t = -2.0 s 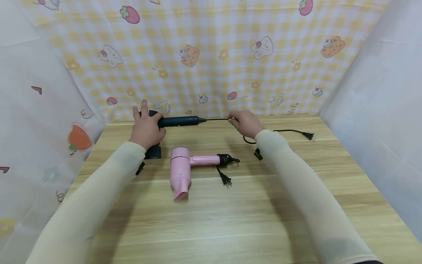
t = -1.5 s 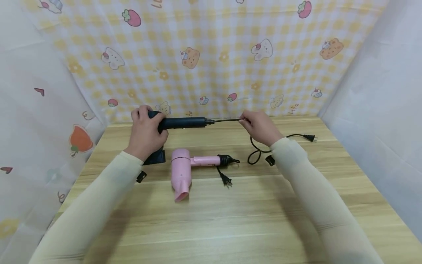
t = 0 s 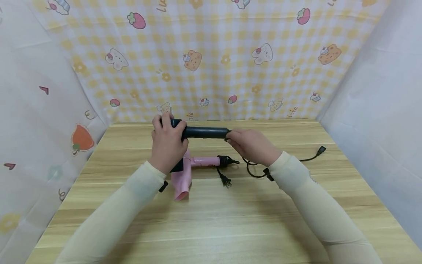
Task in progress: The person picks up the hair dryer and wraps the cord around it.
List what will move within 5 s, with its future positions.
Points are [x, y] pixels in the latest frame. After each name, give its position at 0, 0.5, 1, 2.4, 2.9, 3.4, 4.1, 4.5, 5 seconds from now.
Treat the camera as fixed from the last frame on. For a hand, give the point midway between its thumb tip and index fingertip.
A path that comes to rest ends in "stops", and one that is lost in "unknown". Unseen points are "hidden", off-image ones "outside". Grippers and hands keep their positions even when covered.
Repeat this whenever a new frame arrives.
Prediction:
right hand: [225, 141] [230, 131] [230, 132] [225, 150] [226, 142] [226, 140] [227, 137] [230, 133] [230, 133]

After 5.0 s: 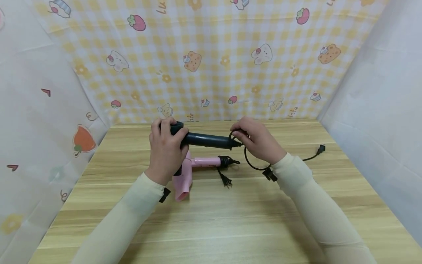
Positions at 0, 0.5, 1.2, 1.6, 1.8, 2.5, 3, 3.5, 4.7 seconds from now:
right hand: [230, 133] [229, 140] [227, 144] [227, 147] [228, 145] [232, 137] [228, 141] [227, 160] [228, 162]

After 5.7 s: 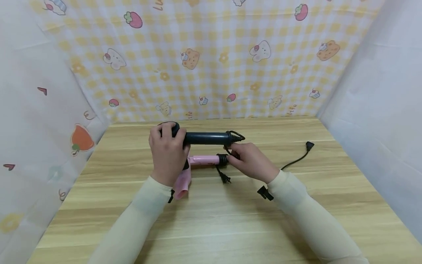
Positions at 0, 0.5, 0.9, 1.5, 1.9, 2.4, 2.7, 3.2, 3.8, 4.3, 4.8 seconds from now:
right hand: [230, 159] [229, 156] [231, 148] [232, 133] [232, 126] [229, 126] [227, 129] [224, 141] [219, 154] [223, 164] [228, 159]

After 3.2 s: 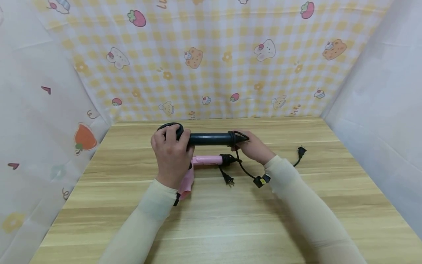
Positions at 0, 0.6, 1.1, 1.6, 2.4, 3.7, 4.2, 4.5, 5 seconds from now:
right hand: [227, 141] [222, 155] [226, 164] [231, 160] [236, 139] [227, 132] [223, 147] [222, 155] [228, 161]

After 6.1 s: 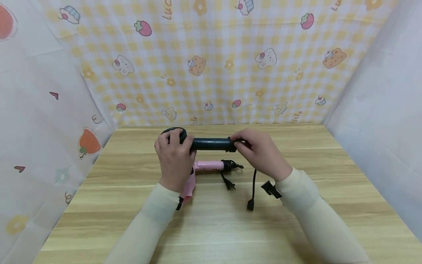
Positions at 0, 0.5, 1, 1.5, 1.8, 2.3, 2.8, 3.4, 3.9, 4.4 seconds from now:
right hand: [231, 143] [232, 136] [232, 130] [234, 130] [234, 132] [229, 129] [228, 136] [232, 152] [222, 161] [226, 161]

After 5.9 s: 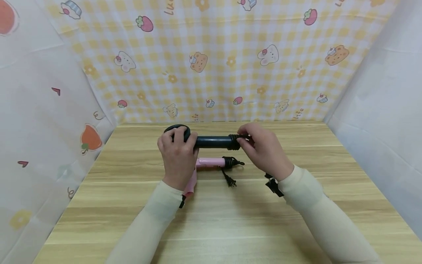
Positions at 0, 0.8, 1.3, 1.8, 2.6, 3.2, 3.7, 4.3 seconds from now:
dark teal hair dryer with black cord: [204, 142] [205, 145] [207, 143] [208, 143] [204, 134] [207, 134] [209, 136] [212, 138]
left hand: [194, 137] [195, 143] [199, 142] [199, 141] [194, 133] [198, 134] [201, 136] [204, 137]
right hand: [236, 138] [236, 136] [237, 136] [237, 132] [227, 149] [229, 159] [235, 146] [237, 137]

